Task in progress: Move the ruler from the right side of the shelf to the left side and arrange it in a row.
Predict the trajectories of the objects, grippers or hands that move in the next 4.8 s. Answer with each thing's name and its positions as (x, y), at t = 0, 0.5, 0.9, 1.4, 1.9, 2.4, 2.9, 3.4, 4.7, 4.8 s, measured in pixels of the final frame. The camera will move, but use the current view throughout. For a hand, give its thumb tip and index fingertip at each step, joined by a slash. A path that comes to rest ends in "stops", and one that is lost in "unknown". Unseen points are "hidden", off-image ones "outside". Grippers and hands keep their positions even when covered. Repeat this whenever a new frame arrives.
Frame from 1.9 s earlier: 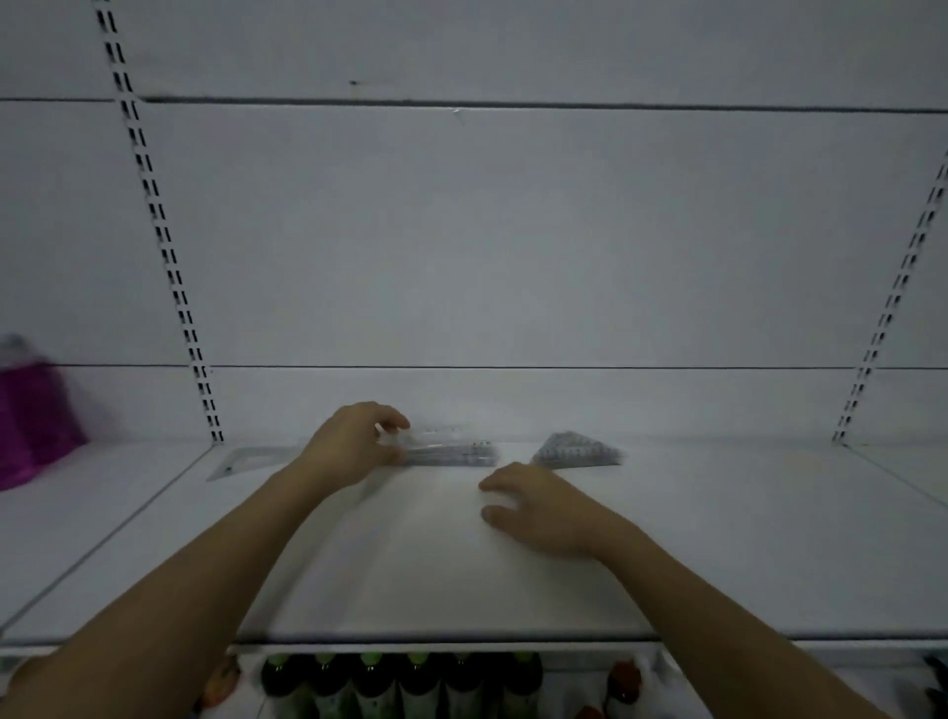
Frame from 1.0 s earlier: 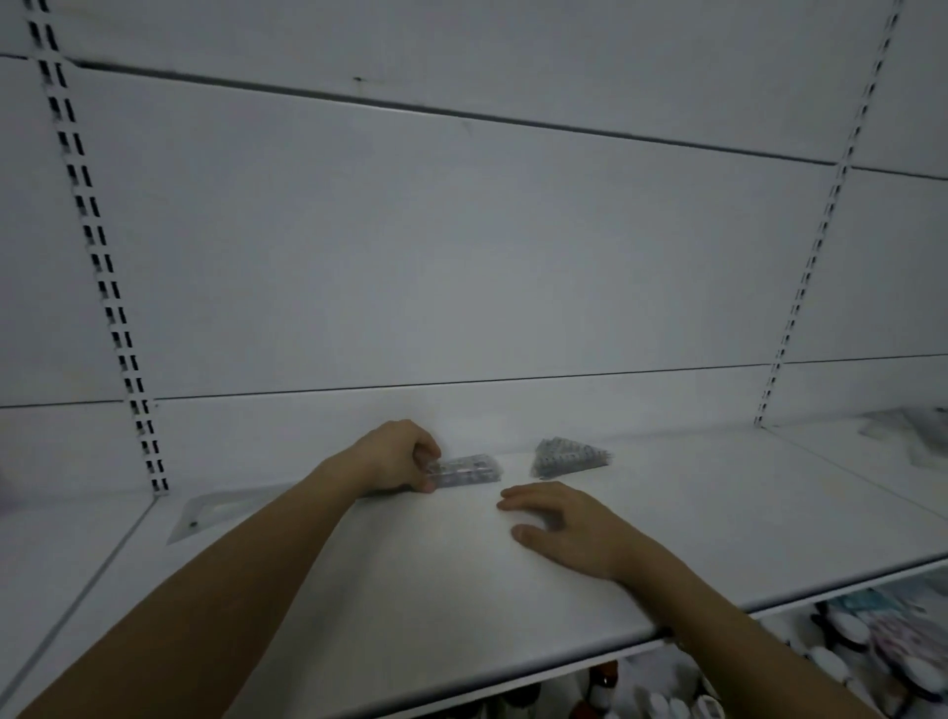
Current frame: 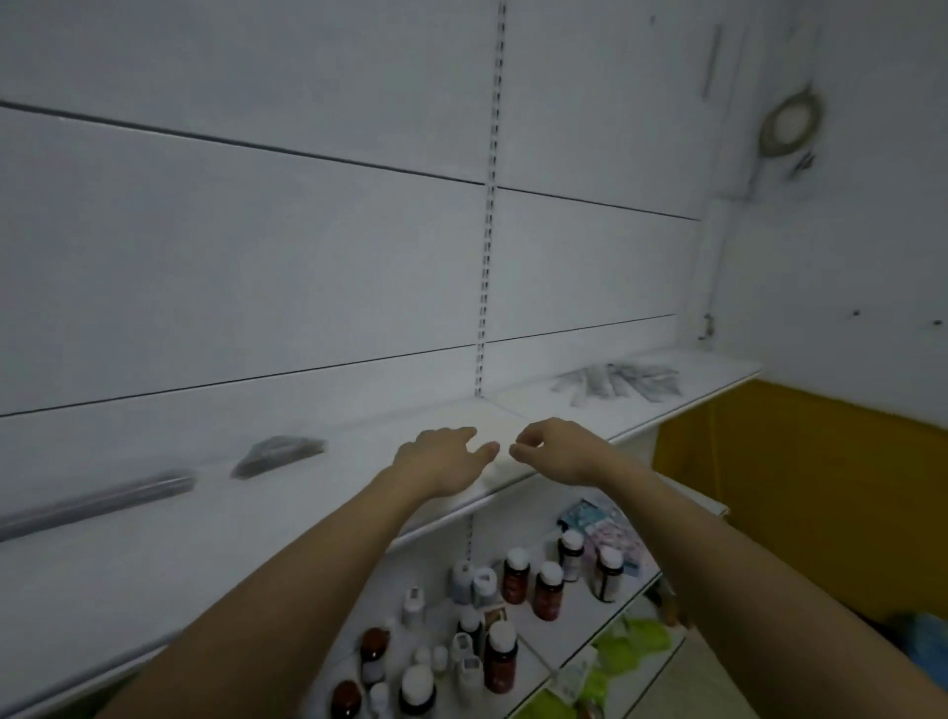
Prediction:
clear numbered straight ruler: hidden hidden hidden hidden hidden (605, 368) (602, 367) (596, 354) (317, 532) (253, 546)
clear triangular set square: hidden hidden hidden hidden hidden (643, 372) (640, 360) (623, 348) (391, 429) (339, 437)
left hand: (498, 443)/(472, 427) (669, 439)/(638, 427) (656, 405)/(640, 400) (613, 376)/(614, 373) (611, 378)/(600, 376) (609, 379)/(601, 375) (598, 374)/(599, 372) (607, 354)/(591, 355) (338, 546)/(299, 527) (273, 563)/(234, 542)
right hand: (510, 446)/(517, 442) (698, 441)/(700, 442) (690, 415)/(692, 417) (655, 369)/(655, 375) (635, 354)/(630, 355) (638, 376)/(623, 369) (628, 350)/(629, 352) (620, 344)/(607, 336) (405, 445)/(371, 417) (352, 454)/(322, 424)

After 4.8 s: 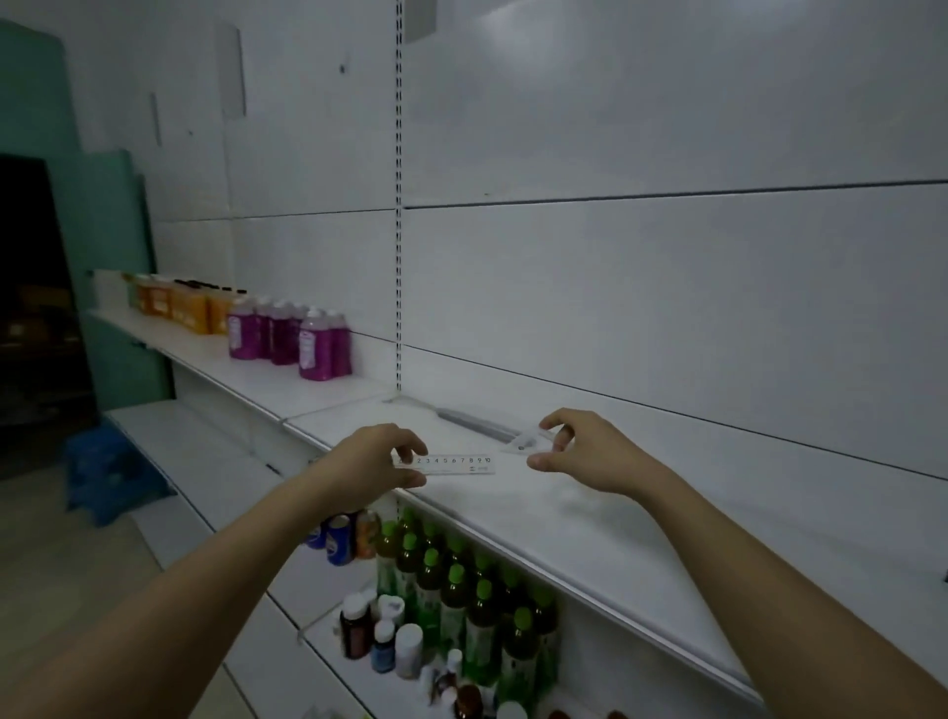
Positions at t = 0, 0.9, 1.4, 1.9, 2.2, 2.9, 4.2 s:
clear numbered straight ruler: (437, 464) (478, 409) (503, 433) stops
clear triangular set square: (536, 442) (529, 405) (530, 402) (468, 388) (416, 381) (400, 398) hidden
left hand: (427, 476)/(429, 453) (463, 407)/(472, 400) (487, 427)/(500, 421) (420, 417)/(434, 410) (367, 417)/(398, 414) (374, 417)/(396, 410) outside
right hand: (527, 456)/(539, 427) (518, 406)/(534, 398) (517, 404)/(537, 398) (457, 390)/(476, 382) (405, 384)/(424, 375) (393, 392)/(409, 383) outside

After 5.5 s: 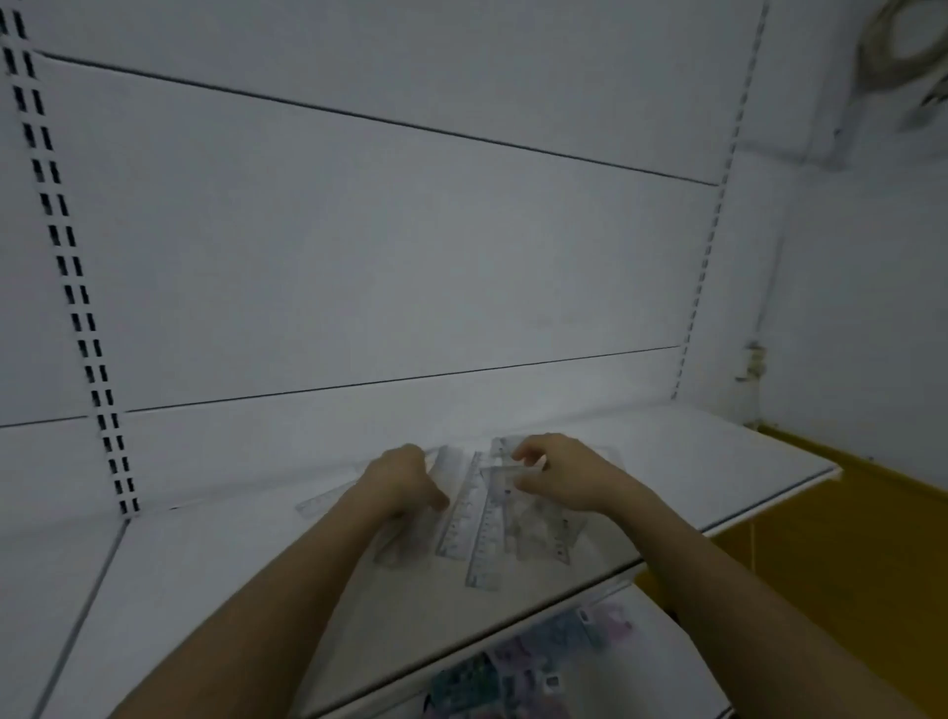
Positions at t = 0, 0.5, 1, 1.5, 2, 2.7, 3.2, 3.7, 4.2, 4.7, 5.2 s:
clear stencil ruler: hidden (402, 480) (422, 448) (428, 436) (333, 468) hidden hidden hidden outside outside hidden
clear triangular set square: hidden (488, 491) (471, 473) (450, 443) (389, 450) outside outside outside outside outside outside
left hand: (453, 503)/(422, 493) (414, 490)/(414, 481) (395, 448)/(398, 457) (424, 454)/(410, 433) (323, 491)/(311, 466) unknown
right hand: (512, 477)/(511, 455) (493, 481)/(490, 462) (487, 443)/(485, 446) (487, 416)/(470, 408) (419, 456)/(413, 422) unknown

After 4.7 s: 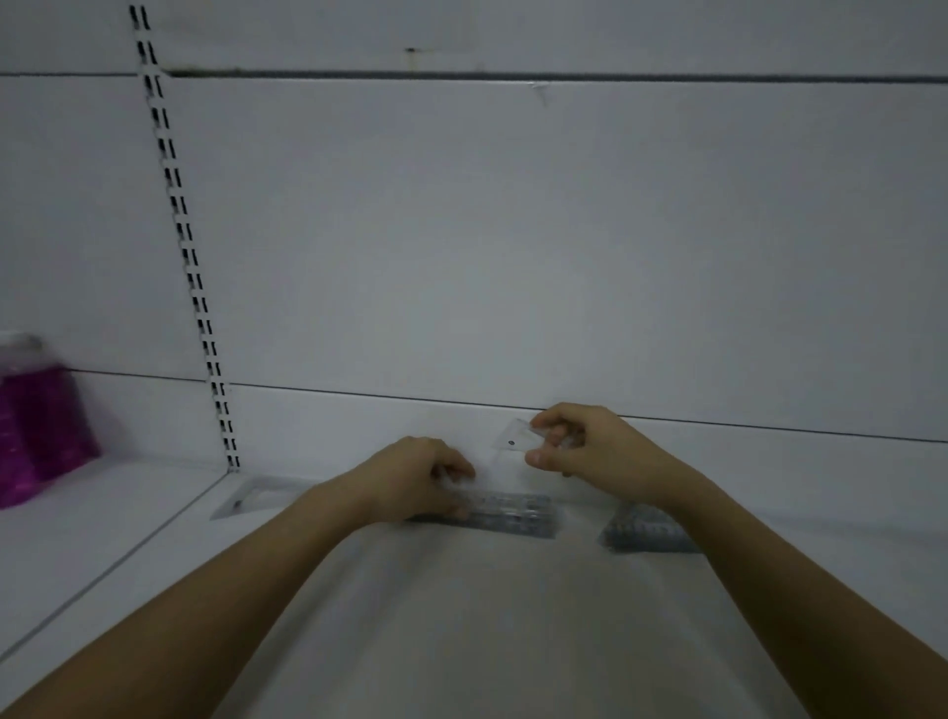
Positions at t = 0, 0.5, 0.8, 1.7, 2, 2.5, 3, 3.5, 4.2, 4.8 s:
clear stencil ruler: (486, 504) (449, 508) stops
clear triangular set square: (532, 440) (381, 445) (288, 465) (277, 495) stops
left hand: (466, 510)/(473, 473) (321, 565)/(338, 527) (243, 616)/(283, 552) (241, 603)/(277, 554) (326, 622)/(335, 562) outside unknown
right hand: (524, 451)/(530, 424) (357, 459)/(375, 431) (242, 480)/(269, 448) (268, 505)/(296, 483) (371, 607)/(403, 570) outside unknown

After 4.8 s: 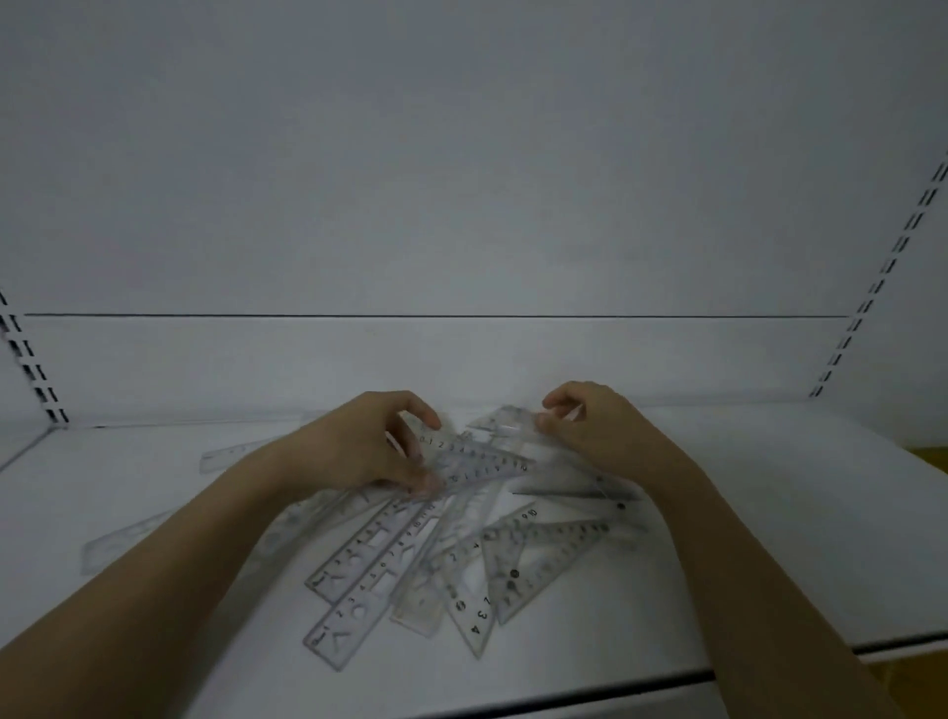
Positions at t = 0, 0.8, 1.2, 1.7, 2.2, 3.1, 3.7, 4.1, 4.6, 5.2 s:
clear triangular set square: hidden (417, 434) (406, 409) (157, 439) hidden hidden outside outside outside hidden
clear triangular set square: (560, 426) (579, 401) (560, 404) (253, 469) hidden hidden outside hidden outside outside
left hand: (434, 486)/(440, 434) (418, 432)/(417, 425) (396, 418)/(421, 405) (162, 429)/(169, 437) unknown
right hand: (535, 414)/(540, 405) (562, 406)/(551, 416) (516, 403)/(521, 371) (387, 388)/(348, 375) outside outside outside outside outside outside

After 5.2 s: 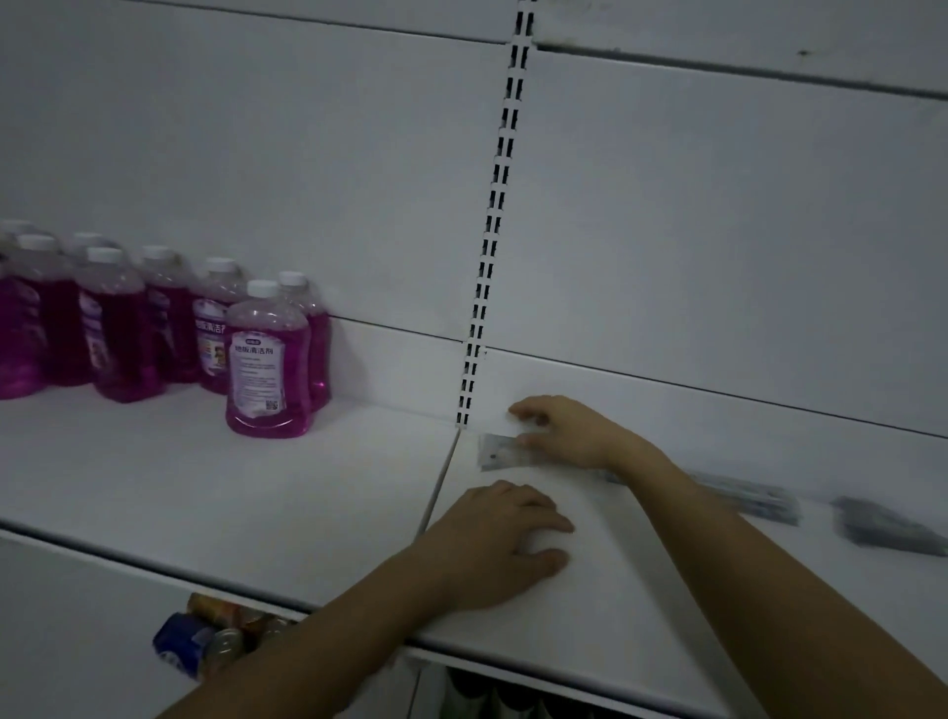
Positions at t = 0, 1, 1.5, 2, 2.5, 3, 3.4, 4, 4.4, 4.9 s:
clear triangular set square: (512, 451) (718, 574) hidden hidden hidden hidden hidden hidden hidden hidden
left hand: (568, 549)/(574, 516) outside unknown
right hand: (517, 437)/(511, 407) outside unknown

